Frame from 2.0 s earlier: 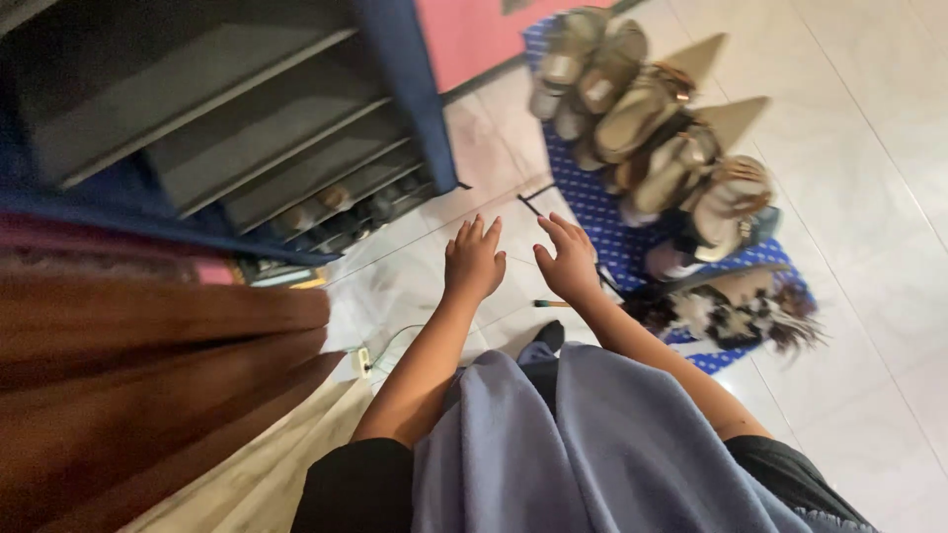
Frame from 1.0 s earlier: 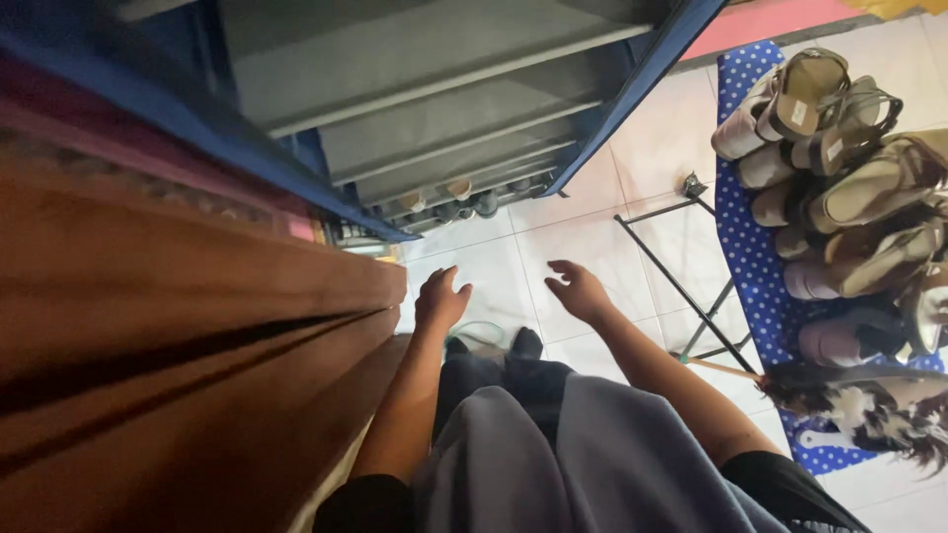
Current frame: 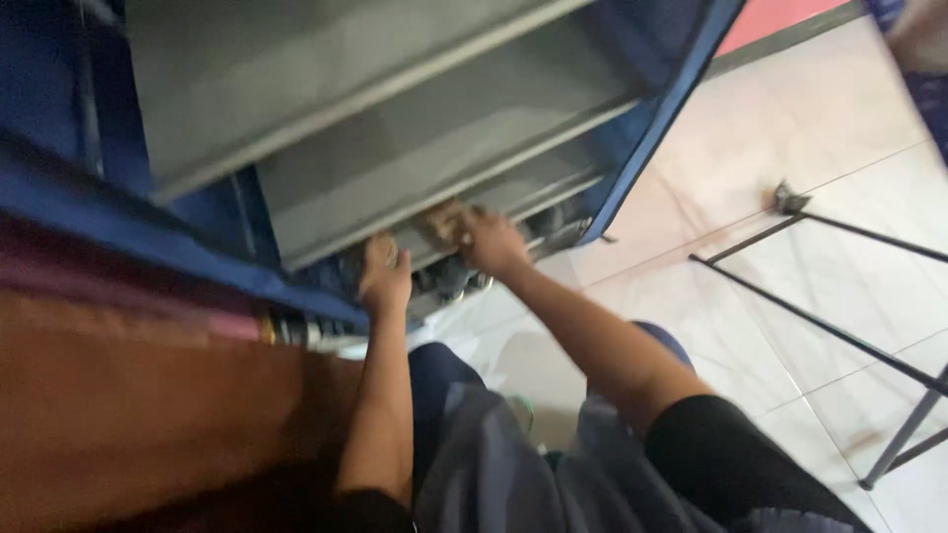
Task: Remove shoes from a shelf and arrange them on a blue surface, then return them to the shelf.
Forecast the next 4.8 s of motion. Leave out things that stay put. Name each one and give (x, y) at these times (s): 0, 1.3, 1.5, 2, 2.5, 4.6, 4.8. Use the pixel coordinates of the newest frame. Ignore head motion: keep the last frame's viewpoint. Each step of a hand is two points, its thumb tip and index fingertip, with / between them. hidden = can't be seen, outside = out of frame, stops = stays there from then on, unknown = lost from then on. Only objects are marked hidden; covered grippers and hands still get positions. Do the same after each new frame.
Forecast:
tan heeled sandal: (382, 249) (519, 293) (622, 309) outside outside hidden hidden
tan heeled sandal: (449, 222) (623, 271) (754, 313) outside outside hidden hidden
left hand: (406, 251)/(372, 235) (532, 354)/(520, 314) (624, 379)/(623, 332) outside outside (938, 221)/outside (734, 285)/(719, 215)
right hand: (462, 249)/(454, 214) (647, 329)/(660, 300) (778, 397)/(797, 359) outside outside outside (759, 253)/(785, 201)

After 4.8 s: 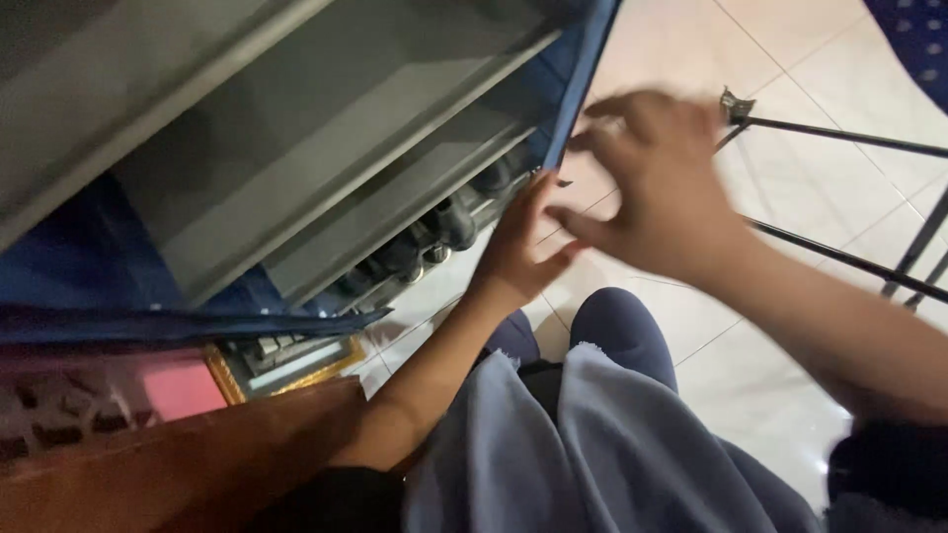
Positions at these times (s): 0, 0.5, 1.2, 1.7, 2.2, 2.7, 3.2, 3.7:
black lace-up shoe: (456, 222) (456, 222) (442, 242) (431, 258) (454, 246) (447, 256) (437, 244) (472, 259)
black lace-up shoe: (495, 178) (495, 178) (495, 178) (495, 178) (495, 178) (493, 193) (491, 206) (550, 257)
left hand: (583, 246)/(550, 171) (450, 297)/(413, 264) (423, 288)/(408, 275) (436, 293)/(420, 290) (450, 274)/(429, 241) (469, 271)/(441, 257) (459, 270)/(444, 266) (473, 280)/(456, 276)
right hand: (564, 214)/(576, 148) (444, 283)/(444, 229) (449, 265)/(433, 249) (438, 270)/(445, 243) (470, 255)/(468, 219) (475, 215)/(481, 200) (493, 241)/(500, 213) (521, 264)/(537, 248)

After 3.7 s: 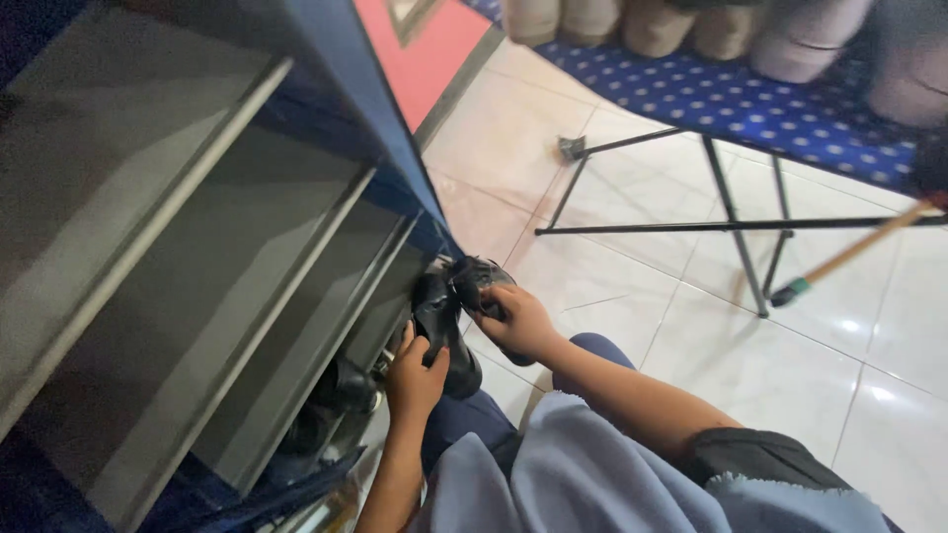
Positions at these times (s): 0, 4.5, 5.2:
black lace-up shoe: (443, 329) outside hidden
left hand: (445, 349)/(428, 352) outside (532, 392)/(482, 326)

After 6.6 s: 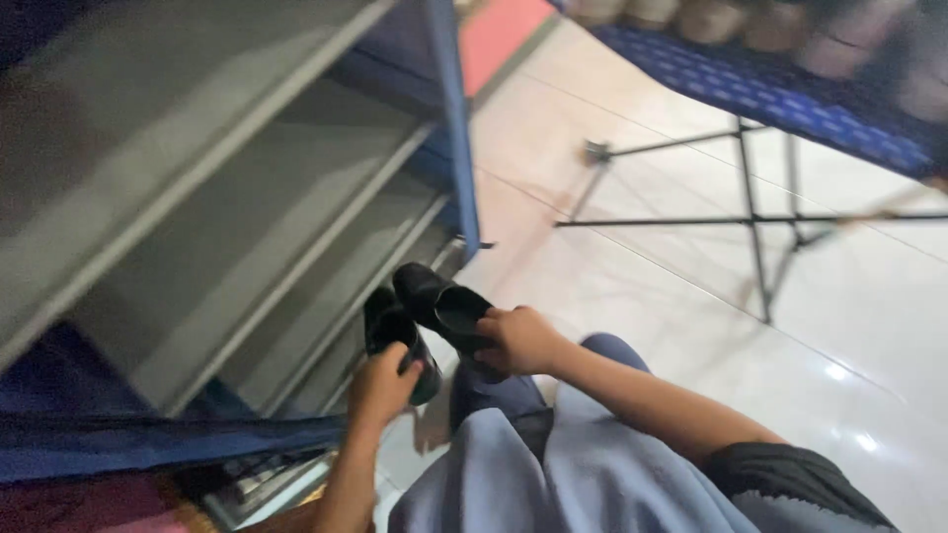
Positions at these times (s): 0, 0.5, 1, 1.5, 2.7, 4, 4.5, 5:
black slip-on loafer: (397, 341) (690, 310) (790, 184) outside hidden outside outside outside
black slip-on loafer: (444, 308) (744, 293) (776, 204) (895, 24) outside outside outside outside
left hand: (424, 366)/(407, 363) (620, 356)/(599, 334) (702, 270)/(685, 258) (779, 135)/(758, 116) outside outside outside outside
right hand: (483, 361)/(487, 339) (783, 374)/(786, 335) (769, 306)/(775, 252) (857, 171)/(852, 100) outside outside outside outside

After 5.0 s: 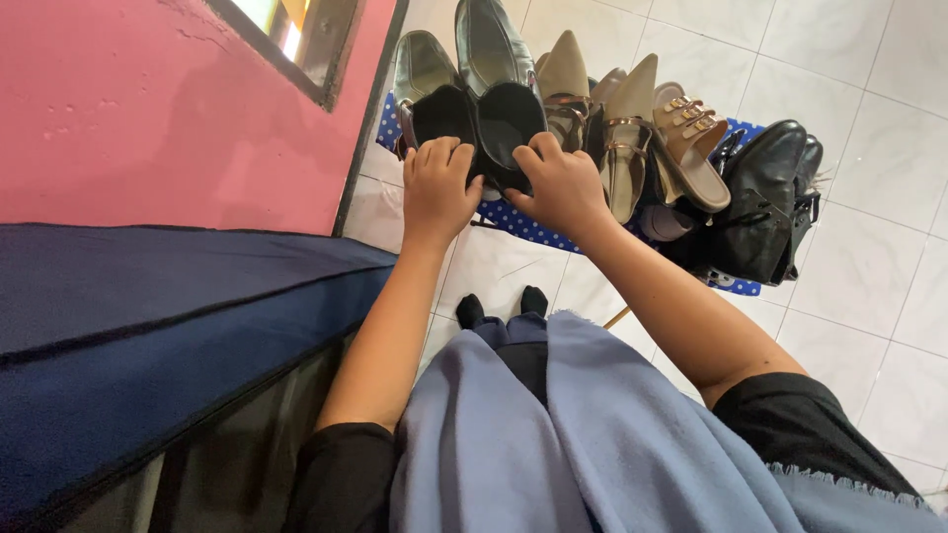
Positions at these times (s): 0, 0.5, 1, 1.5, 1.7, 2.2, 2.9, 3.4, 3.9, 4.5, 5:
black lace-up shoe: (760, 197) (760, 197) (760, 197) (760, 197) (760, 197) (755, 139) (723, 132) (723, 137) (737, 135) (804, 141) (833, 147)
black lace-up shoe: (801, 200) (801, 200) (801, 200) (801, 200) (801, 200) (808, 155) (782, 147) (784, 151) (800, 159) (864, 171) (887, 191)
black slip-on loafer: (436, 104) (444, 105) (455, 144) stops
black slip-on loafer: (499, 89) (510, 92) (521, 99) stops
feather duster: (684, 259) (684, 259) (684, 259) (684, 259) (684, 259) (684, 259) (684, 259) (684, 259) hidden hidden (717, 277)
left hand: (480, 180)/(471, 151) (486, 180)/(477, 141) (557, 187)/(580, 137) (677, 238)/(721, 202) (711, 253)/(752, 221) (786, 226)/(783, 206) (752, 222)/(755, 209) (745, 228)/(741, 227) (776, 219)/(771, 222) (831, 213)/(828, 220) (852, 218)/(847, 221)
right hand: (509, 196)/(520, 159) (518, 196)/(527, 155) (564, 193)/(576, 141) (679, 243)/(710, 202) (710, 255)/(739, 221) (768, 239)/(778, 225) (764, 235)/(760, 218) (770, 237)/(765, 217) (770, 240)/(765, 229) (691, 223)/(687, 208) (703, 240)/(698, 234)

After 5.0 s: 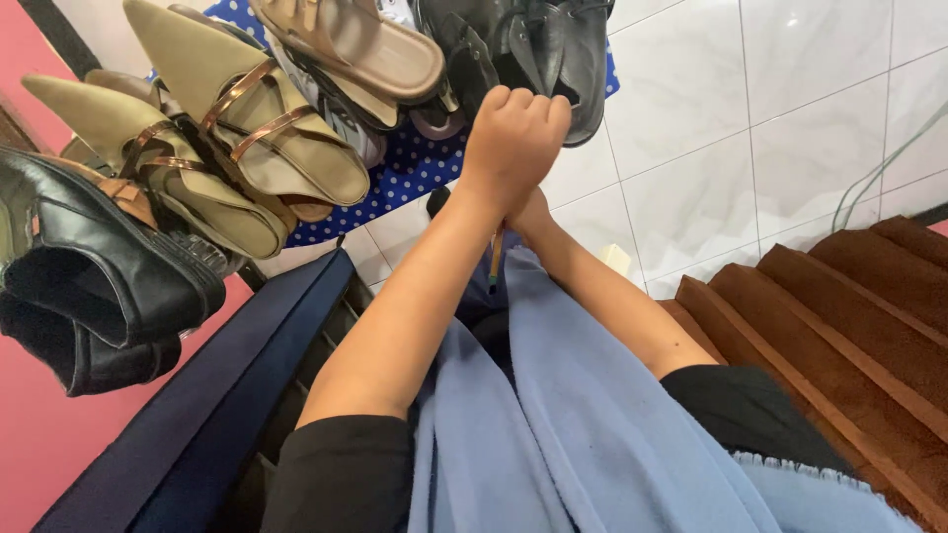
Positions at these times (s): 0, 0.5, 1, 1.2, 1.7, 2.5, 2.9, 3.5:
black lace-up shoe: (467, 52) (440, 54) (424, 60) (429, 70) (431, 62) stops
black lace-up shoe: (560, 62) (546, 82) (532, 79) (519, 73) (511, 70) hidden hidden (527, 225)
feather duster: (498, 244) (526, 176) (620, 113) (593, 64) (546, 54) (529, 51) (513, 50) (91, 324)
left hand: (550, 117)/(545, 129) (530, 96)/(519, 88) (528, 100)/(512, 100) (532, 119)/(525, 126) (531, 127)/(532, 103) (530, 163)/(518, 95) (520, 157)/(503, 101) (261, 334)/(261, 316)
right hand: (493, 184)/(490, 176) (513, 216)/(514, 211) (569, 173)/(578, 169) (570, 98)/(574, 107) (531, 104)/(545, 102) (553, 133)/(548, 117) (557, 162)/(548, 150) (399, 371)/(383, 353)

